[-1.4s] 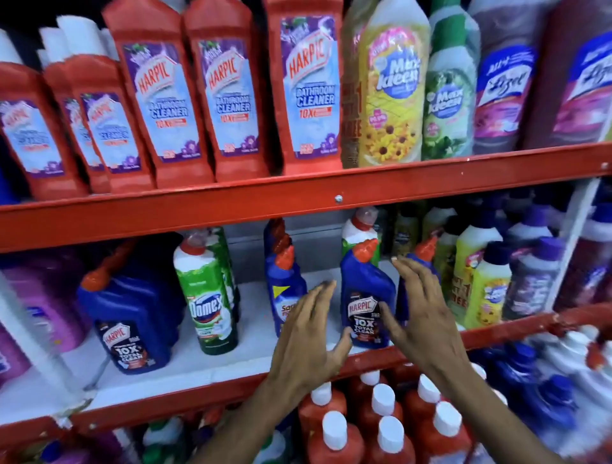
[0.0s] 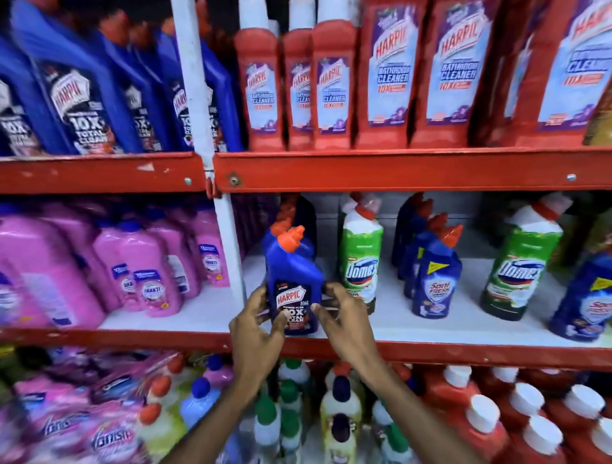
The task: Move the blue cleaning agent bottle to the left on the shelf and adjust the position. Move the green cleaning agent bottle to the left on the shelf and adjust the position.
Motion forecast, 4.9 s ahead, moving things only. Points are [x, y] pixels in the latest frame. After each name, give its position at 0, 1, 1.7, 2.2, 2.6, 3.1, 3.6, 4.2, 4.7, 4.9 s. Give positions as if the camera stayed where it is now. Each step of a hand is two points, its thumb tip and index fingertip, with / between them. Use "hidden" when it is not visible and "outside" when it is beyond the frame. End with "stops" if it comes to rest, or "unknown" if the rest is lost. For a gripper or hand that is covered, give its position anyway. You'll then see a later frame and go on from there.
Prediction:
green Domex bottle: [521, 263] [521, 263] [517, 261] [479, 268] [366, 273] [359, 273] [366, 275] stops
blue Sani Fresh bottle with orange cap: [588, 298] [588, 298] [588, 298] [588, 298] [588, 298] [588, 298] [588, 298] [593, 294] [490, 288] [452, 293]
left hand: [284, 316]/[274, 285] [464, 339]/[470, 286] [507, 290]/[494, 260] [476, 301]/[450, 266] [368, 303]/[347, 271] [363, 304]/[335, 270] [471, 321]/[479, 282] [575, 314]/[566, 295] [483, 305]/[470, 293] [440, 311]/[432, 299]
right hand: [314, 305]/[315, 290] [506, 323]/[512, 280] [537, 294]/[536, 276] [500, 304]/[503, 281] [385, 302]/[385, 284] [393, 303]/[396, 277] [525, 329]/[535, 284] [606, 320]/[606, 302] [504, 313]/[504, 290] [470, 316]/[469, 296]

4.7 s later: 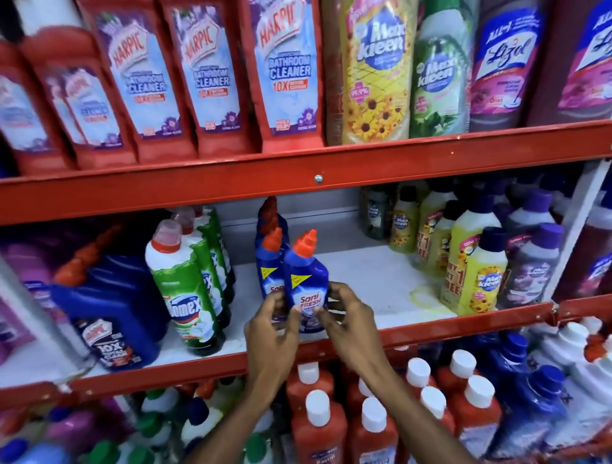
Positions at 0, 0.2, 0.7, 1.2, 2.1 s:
blue Sani Fresh bottle with orange cap: [306, 286] [278, 295] [273, 297] [280, 295] [270, 300]
left hand: [298, 304]/[292, 293] [268, 316]/[264, 304] [266, 317]/[254, 293] [270, 314]/[252, 289] [171, 335]/[177, 304]
right hand: [318, 309]/[320, 285] [290, 317]/[291, 296] [289, 310]/[289, 281] [296, 307]/[302, 279] [200, 304]/[203, 299]

